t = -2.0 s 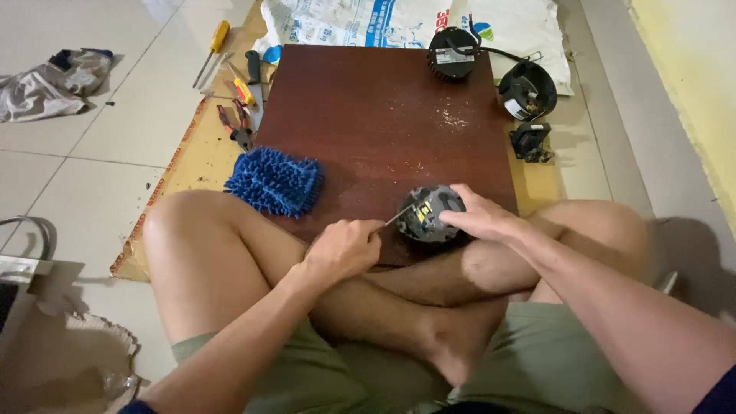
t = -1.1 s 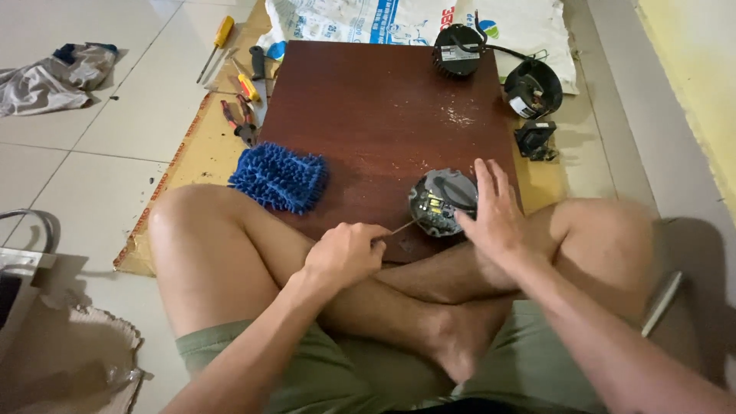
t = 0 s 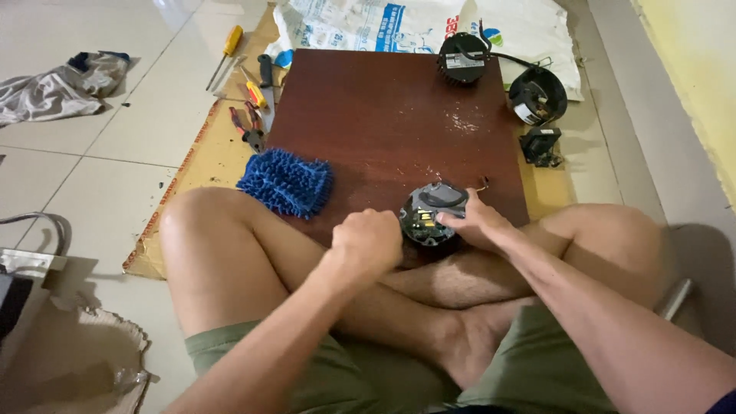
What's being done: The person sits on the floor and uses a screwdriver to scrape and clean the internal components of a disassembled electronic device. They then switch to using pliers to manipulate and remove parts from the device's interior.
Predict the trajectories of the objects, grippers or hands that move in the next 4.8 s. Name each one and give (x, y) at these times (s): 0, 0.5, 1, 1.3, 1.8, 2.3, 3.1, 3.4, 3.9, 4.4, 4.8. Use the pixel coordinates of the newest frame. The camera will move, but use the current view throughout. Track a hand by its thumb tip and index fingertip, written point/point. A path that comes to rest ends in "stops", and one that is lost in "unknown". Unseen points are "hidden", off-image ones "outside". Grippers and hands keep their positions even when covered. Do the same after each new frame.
purple-handled flathead screwdriver: (388, 237) (385, 235) (382, 232) (395, 238) (383, 232) (377, 227) (368, 221) (385, 218) (366, 210) (388, 219) (369, 213)
left hand: (380, 236)/(383, 243) (378, 247)/(377, 250) (373, 242)/(377, 242) (383, 260)/(389, 243) (379, 235)/(386, 230) (388, 223)/(389, 227) (363, 224)/(371, 221) (372, 205)/(368, 202) (362, 198)/(361, 203) (367, 208)/(367, 214) (360, 208)/(358, 211)
right hand: (439, 211)/(463, 191) (441, 211)/(467, 192) (440, 211)/(463, 190) (441, 210)/(465, 190) (438, 218)/(460, 194) (439, 203)/(453, 180) (437, 214)/(451, 188) (430, 218)/(441, 186) (432, 211)/(442, 185) (429, 215)/(442, 189) (437, 210)/(447, 186)

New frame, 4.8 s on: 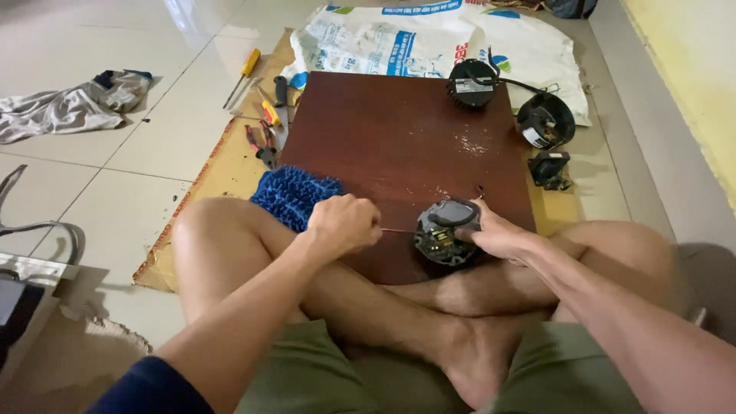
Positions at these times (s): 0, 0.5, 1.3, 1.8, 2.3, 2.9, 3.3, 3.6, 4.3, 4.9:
purple-handled flathead screwdriver: (383, 230) (382, 232) (380, 234) (381, 237) (383, 239) (396, 229) (385, 234) (376, 239) (401, 233) (380, 232)
left hand: (374, 224)/(372, 228) (390, 233)/(390, 240) (370, 233)/(373, 239) (391, 231)/(390, 237) (367, 240)/(367, 247) (387, 219)/(380, 212) (384, 228)/(379, 231) (367, 236)/(366, 240) (380, 235)/(380, 243) (375, 231)/(376, 236)
right hand: (450, 230)/(460, 206) (443, 238)/(453, 210) (459, 230)/(469, 207) (438, 240)/(445, 209) (448, 237)/(460, 211) (439, 235)/(449, 206) (443, 236)/(453, 210) (443, 236)/(455, 213) (448, 233)/(462, 207) (453, 231)/(470, 207)

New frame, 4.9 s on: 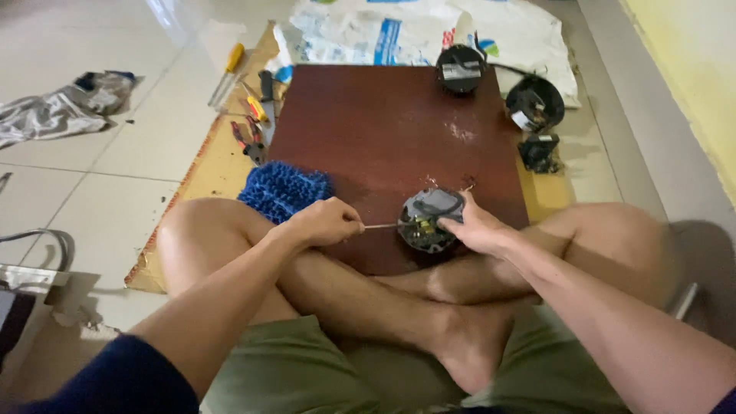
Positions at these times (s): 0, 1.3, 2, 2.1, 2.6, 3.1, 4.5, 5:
round black device with exposed circuit board: (431, 221) (435, 217) (424, 138) (424, 146) (455, 123) (447, 217) (437, 224) (438, 224)
purple-handled flathead screwdriver: (366, 227) (376, 239) (375, 220) (374, 220) (365, 218) (379, 233) (385, 257) (400, 259)
left hand: (361, 226)/(363, 230) (364, 241)/(371, 248) (367, 224)/(369, 235) (366, 224)/(368, 235) (370, 226)/(367, 228) (375, 240)/(378, 242) (368, 262)/(379, 266) (380, 277)/(388, 274)
right hand: (440, 221)/(456, 196) (430, 218)/(442, 213) (439, 150)/(439, 120) (439, 160)/(440, 134) (466, 136)/(481, 120) (455, 215)/(457, 207) (445, 216)/(463, 208) (434, 214)/(461, 209)

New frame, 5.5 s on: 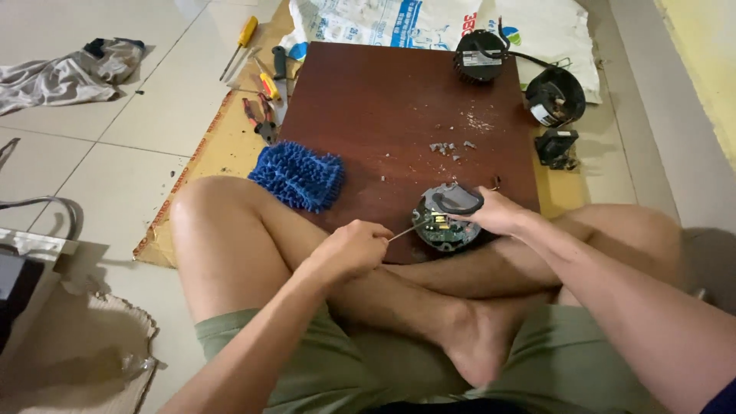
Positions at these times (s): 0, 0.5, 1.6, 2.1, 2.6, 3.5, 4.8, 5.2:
round black device with exposed circuit board: (447, 217) (447, 216) (458, 210) (451, 213) (460, 207) (453, 212) (463, 192) (464, 192)
purple-handled flathead screwdriver: (390, 239) (390, 238) (433, 228) (421, 232) (418, 234) (420, 238) (366, 188) (354, 183)
left hand: (381, 237)/(393, 236) (387, 248)/(399, 246) (428, 252)/(422, 239) (398, 245)/(404, 245) (412, 247)/(418, 244) (404, 252)/(407, 258) (359, 199)/(363, 194) (316, 135)/(314, 145)
right hand: (427, 216)/(452, 197) (434, 218)/(455, 202) (461, 202)/(479, 191) (453, 208)/(471, 194) (462, 197)/(486, 186) (455, 212)/(476, 194) (470, 192)/(496, 184) (469, 186)/(496, 185)

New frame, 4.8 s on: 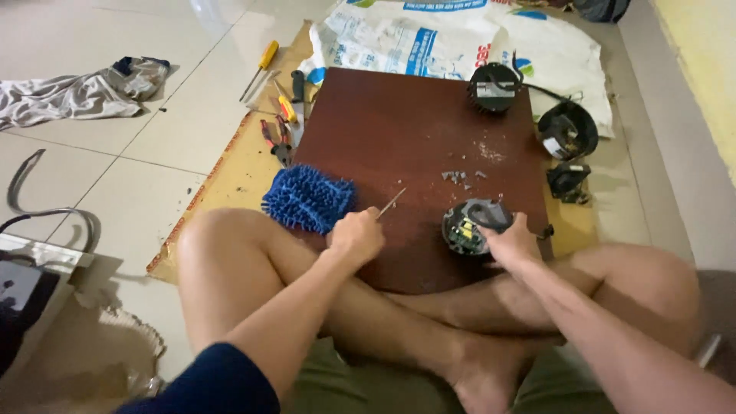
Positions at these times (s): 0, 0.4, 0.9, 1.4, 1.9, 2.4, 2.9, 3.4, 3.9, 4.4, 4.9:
round black device with exposed circuit board: (476, 227) (477, 227) (474, 222) (474, 223) (475, 226) (465, 241) (464, 242) stops
red and black pliers: (278, 144) (278, 144) (276, 133) (279, 134) (289, 128) (375, 218) (387, 232) (358, 238) (394, 217) (405, 238) (422, 258)
left hand: (372, 229)/(376, 223) (333, 163)/(330, 172) (297, 152)/(293, 149) (297, 159)/(289, 158) (297, 134)/(285, 113) (403, 261)/(395, 248) (378, 227)/(392, 208) (360, 237)/(356, 218) (398, 217)/(402, 206) (410, 242)/(401, 234) (420, 260)/(401, 250)
right hand: (483, 227)/(510, 220) (482, 220)/(509, 220) (473, 205)/(500, 209) (475, 208)/(504, 209) (475, 213)/(502, 213) (462, 245)/(483, 221) (468, 244)/(490, 227) (468, 244)/(488, 228) (466, 243)/(481, 227) (475, 247)/(484, 226) (477, 236)/(485, 219)

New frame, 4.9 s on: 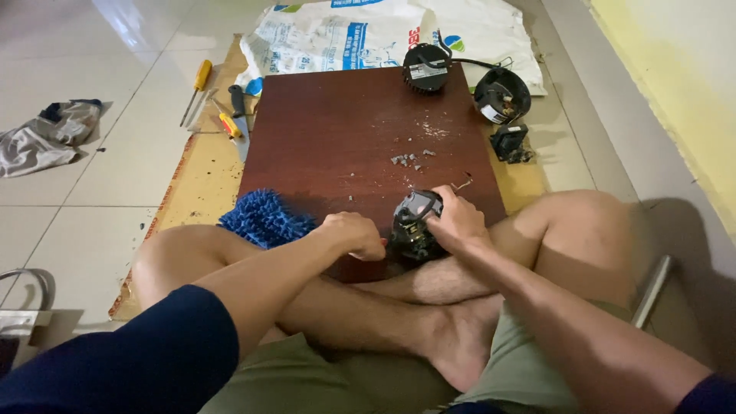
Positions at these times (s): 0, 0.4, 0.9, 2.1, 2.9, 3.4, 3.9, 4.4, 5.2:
round black device with exposed circuit board: (419, 224) (417, 228) (412, 241) (423, 217) (425, 217) stops
red and black pliers: (379, 243) (365, 245) (361, 255) (373, 238) (380, 237) (365, 220) (360, 209) (364, 216) (367, 218)
small yellow electronic component: (414, 224) (414, 224) (414, 224) hidden hidden hidden (504, 89) hidden hidden
left hand: (378, 245)/(360, 240) (352, 251)/(350, 236) (347, 261)/(349, 247) (368, 243)/(363, 230) (377, 247)/(370, 234) (365, 228)/(354, 230) (360, 218)/(354, 224) (364, 221)/(359, 229) (366, 224)/(363, 230)
right hand: (426, 211)/(432, 193) (428, 212)/(431, 200) (414, 214)/(419, 208) (444, 192)/(455, 181) (422, 211)/(428, 235) (469, 178)/(473, 182) (503, 101)/(508, 96) (486, 135)/(510, 134) (436, 141)/(440, 147)

